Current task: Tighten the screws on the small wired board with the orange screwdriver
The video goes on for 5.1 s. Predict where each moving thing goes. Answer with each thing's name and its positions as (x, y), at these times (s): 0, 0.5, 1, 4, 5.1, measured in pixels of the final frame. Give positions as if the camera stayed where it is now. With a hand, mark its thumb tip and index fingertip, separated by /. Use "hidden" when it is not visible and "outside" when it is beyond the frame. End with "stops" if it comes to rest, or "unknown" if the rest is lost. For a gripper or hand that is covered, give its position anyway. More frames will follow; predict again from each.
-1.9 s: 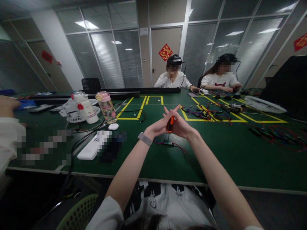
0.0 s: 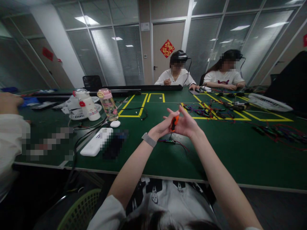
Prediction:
left hand: (178, 112)/(185, 110) (178, 110)/(183, 111) (177, 110)/(181, 113) (179, 114)/(182, 117) (178, 115)/(183, 110)
right hand: (179, 106)/(166, 110) (182, 113)/(174, 114) (179, 114)/(171, 113) (198, 133)/(200, 124) (191, 106)/(189, 110)

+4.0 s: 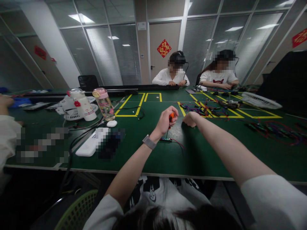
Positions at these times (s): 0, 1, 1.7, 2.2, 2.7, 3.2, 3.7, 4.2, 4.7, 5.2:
left hand: (174, 112)/(177, 116) (173, 113)/(179, 109) (174, 114)/(178, 108) (175, 114)/(179, 108) (176, 114)/(180, 108) (178, 115)/(179, 109) (174, 113)/(178, 109) (174, 112)/(179, 109) (175, 114)/(174, 111) (172, 112)/(171, 111)
right hand: (193, 131)/(196, 122) (187, 105)/(185, 109) unknown

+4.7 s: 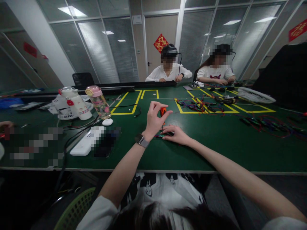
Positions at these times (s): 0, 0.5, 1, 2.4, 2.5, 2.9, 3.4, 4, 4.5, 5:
left hand: (170, 110)/(168, 107) (166, 108)/(166, 108) (166, 108)/(167, 107) (161, 107)/(166, 101) (162, 107)/(164, 101) (162, 107)/(166, 105) (165, 108)/(168, 106) (166, 109)/(168, 106) (163, 108)/(166, 106) (162, 108)/(167, 105)

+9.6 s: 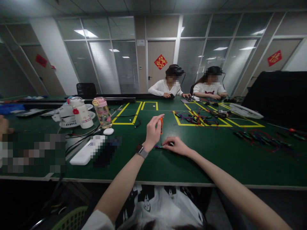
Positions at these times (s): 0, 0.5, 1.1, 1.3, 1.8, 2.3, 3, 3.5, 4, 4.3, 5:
left hand: (160, 120)/(165, 116) (161, 120)/(166, 116) (161, 120)/(166, 115) (164, 121)/(166, 117) stops

